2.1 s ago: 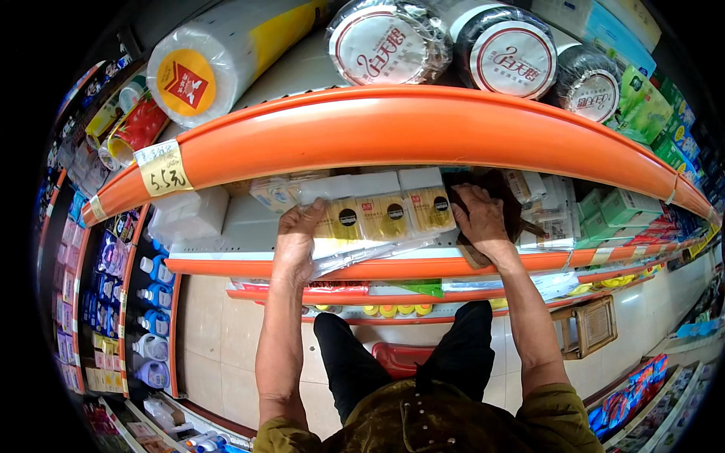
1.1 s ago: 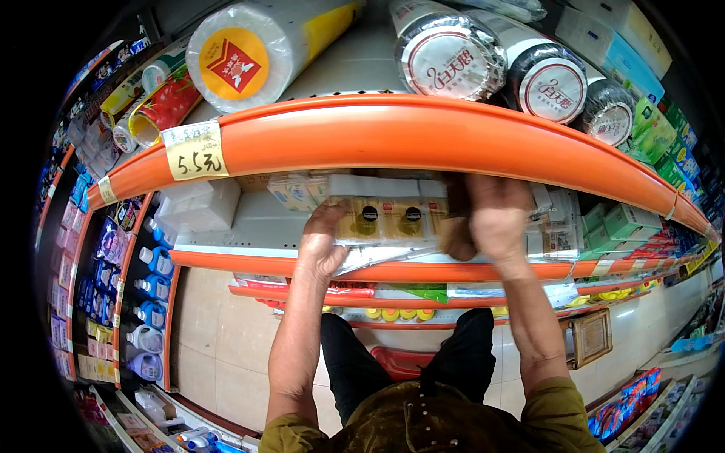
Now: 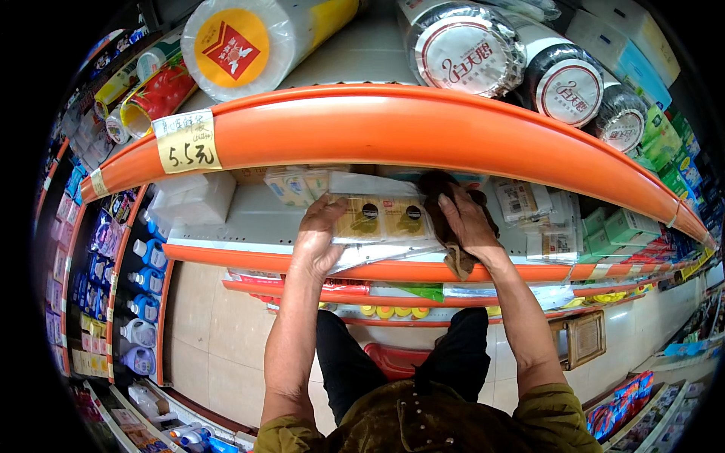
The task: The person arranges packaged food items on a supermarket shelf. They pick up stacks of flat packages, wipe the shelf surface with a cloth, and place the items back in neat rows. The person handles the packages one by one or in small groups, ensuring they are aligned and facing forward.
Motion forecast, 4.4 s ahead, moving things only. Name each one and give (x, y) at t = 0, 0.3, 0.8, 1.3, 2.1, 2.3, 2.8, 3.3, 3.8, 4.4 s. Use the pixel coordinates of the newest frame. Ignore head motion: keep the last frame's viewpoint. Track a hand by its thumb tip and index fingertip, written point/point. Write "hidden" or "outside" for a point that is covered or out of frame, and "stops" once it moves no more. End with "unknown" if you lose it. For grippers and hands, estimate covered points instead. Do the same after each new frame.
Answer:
dark brown cloth: (455, 217) (484, 220) stops
flat yellow three-section package: (391, 213) (394, 211) (393, 210) (375, 221) (380, 223) (380, 223) (394, 227) stops
left hand: (343, 202)/(338, 193) (338, 201)/(336, 190) (320, 195)/(331, 187) (298, 209)/(307, 203) (309, 217)/(314, 206) (311, 219)/(316, 207) (305, 219)/(290, 200) (366, 270)/(359, 216) (357, 260)/(356, 214) (393, 266)/(388, 223)
right hand: (444, 200)/(449, 183) (472, 208)/(479, 195) (470, 209)/(479, 196) (468, 209)/(478, 195) (466, 211)/(477, 195) (466, 211)/(476, 196) (466, 212)/(475, 197) (465, 214)/(475, 197) (465, 214)/(475, 197) (460, 213)/(470, 200)

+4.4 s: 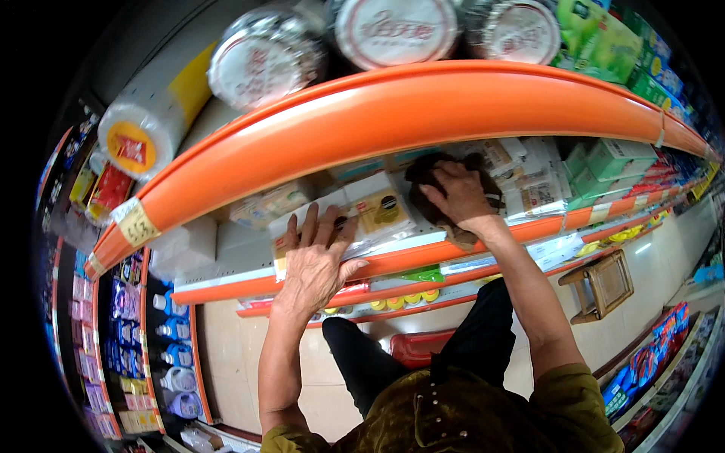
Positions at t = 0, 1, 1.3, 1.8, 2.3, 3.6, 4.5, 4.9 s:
dark brown cloth: (453, 193) hidden hidden hidden (441, 200) (335, 210) (400, 206) (437, 202)
flat yellow two-section package: hidden hidden hidden hidden (473, 158) (395, 200) (363, 209) (368, 208)
left hand: (364, 264)/(349, 223) (494, 183)/(495, 158) (496, 200)/(493, 176) (494, 164)/(483, 144) (437, 139)/(426, 112) (300, 188)/(318, 170) stops
right hand: (425, 191)/(435, 175) (422, 211)/(425, 194) (418, 221)/(423, 211) (419, 201)/(415, 189) (418, 183)/(416, 156) (301, 229)/(300, 189) (385, 186)/(390, 163) (425, 189)/(431, 170)

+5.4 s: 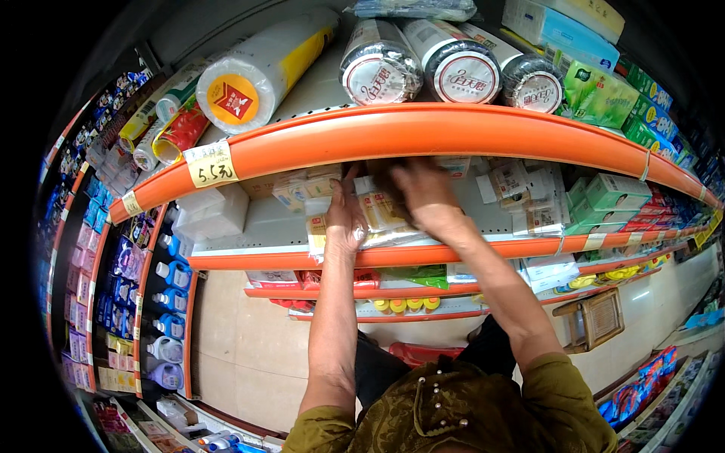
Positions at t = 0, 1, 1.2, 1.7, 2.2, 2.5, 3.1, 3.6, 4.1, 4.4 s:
dark brown cloth: (402, 190) (482, 197) (486, 197) (488, 198) (499, 202) (499, 200) (489, 193) (437, 201) (478, 201) (481, 202)
flat yellow two-section package: (387, 210) (395, 206) (398, 204) (398, 198) (416, 177) (399, 190) (385, 202) (377, 199) (396, 199) (384, 180)
left hand: (333, 180)/(357, 168) (343, 184)/(349, 169) (347, 197)/(344, 168) (373, 203)/(387, 189) (359, 176)/(358, 188) (345, 196)/(348, 203) (345, 202)/(350, 198) (346, 199)/(349, 196) (345, 192)/(349, 196) (342, 173)/(344, 172)
right hand: (397, 179)/(396, 166) (445, 198)/(450, 187) (444, 198)/(450, 188) (443, 196)/(449, 189) (444, 198)/(449, 188) (450, 190)/(454, 185) (425, 169)/(424, 153) (398, 199)/(402, 181) (446, 198)/(448, 190) (448, 196)/(451, 188)

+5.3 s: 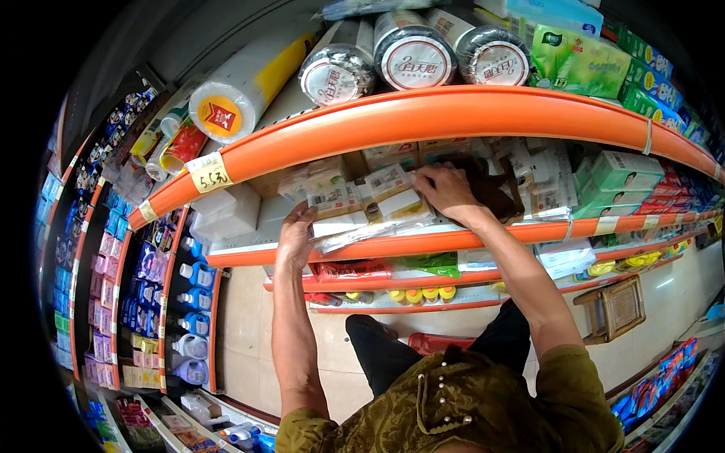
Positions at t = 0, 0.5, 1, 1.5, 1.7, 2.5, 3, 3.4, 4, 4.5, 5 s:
dark brown cloth: (478, 188) (478, 188) (478, 188) (478, 188) (478, 188) (478, 188) (478, 188) (478, 188) (477, 197) (481, 188) (511, 190)
flat yellow two-section package: (366, 202) (360, 193) (354, 175) (364, 192) (367, 203) (415, 220) (366, 200) (365, 204) (369, 209) stops
left hand: (314, 209)/(313, 203) (317, 211)/(315, 201) (282, 183)/(288, 180) (296, 193)/(303, 187) (309, 185)/(318, 175) (381, 257)/(395, 226) (312, 197)/(315, 188) (314, 209)/(317, 200) (310, 210)/(298, 200) (396, 224)/(389, 192) (485, 180)/(479, 167)
right hand: (417, 178)/(420, 180) (390, 170)/(395, 156) (402, 141)/(403, 129) (413, 169)/(409, 148) (409, 183)/(412, 142) (468, 137)/(466, 125) (435, 184)/(436, 190) (426, 195)/(431, 204) (441, 183)/(450, 182) (443, 208)/(451, 182) (438, 206)/(446, 182)

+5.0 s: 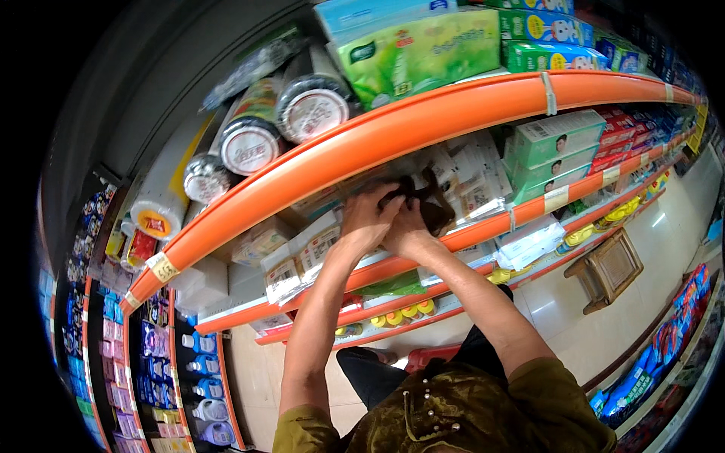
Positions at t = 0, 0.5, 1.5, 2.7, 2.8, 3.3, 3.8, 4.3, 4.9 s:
dark brown cloth: (417, 207) (404, 201) (398, 210) (371, 214) (323, 240) (282, 278) (303, 268) (315, 256) (357, 228)
flat yellow two-section package: hidden (439, 166) (426, 167) (334, 234) (334, 234) (337, 241) (344, 234) (352, 228) (333, 238)
left hand: (401, 201)/(396, 188) (451, 184)/(451, 155) (419, 149)/(413, 144) (284, 240)/(289, 236) (281, 240)/(289, 234) (281, 239)/(292, 230) (302, 241)/(301, 231) (314, 239)/(309, 230) (313, 240)/(306, 227)
right hand: (374, 234)/(378, 209) (375, 242)/(373, 212) (375, 235)/(379, 209) (426, 161)/(415, 159) (394, 162)/(385, 157) (303, 248)/(297, 230) (323, 227)/(314, 214) (339, 220)/(328, 207) (397, 201)/(379, 186)

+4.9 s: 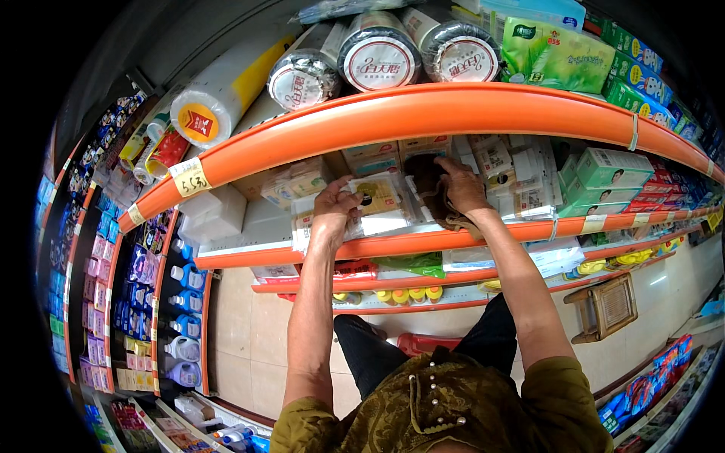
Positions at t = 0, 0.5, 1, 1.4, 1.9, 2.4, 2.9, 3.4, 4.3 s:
dark brown cloth: (436, 190) (437, 189) (457, 197) (455, 186) (378, 194) (425, 187) (445, 184) stops
flat yellow two-section package: (379, 197) (384, 193) (381, 179) (369, 194) (357, 208) (369, 197) (363, 192) (337, 202) (340, 201)
left hand: (358, 194)/(353, 179) (366, 203)/(385, 179) (339, 172)/(342, 173) (329, 188)/(334, 184) (334, 194)/(336, 190) (335, 194)/(338, 189) (315, 183)/(318, 178) (286, 202)/(288, 197) (295, 207)/(277, 197)
right hand: (448, 180)/(435, 160) (443, 174)/(437, 159) (457, 170)/(450, 156) (471, 159)/(468, 147) (356, 195)/(344, 172) (435, 175)/(420, 152) (459, 167)/(452, 148) (459, 166)/(454, 148) (398, 192)/(407, 195)

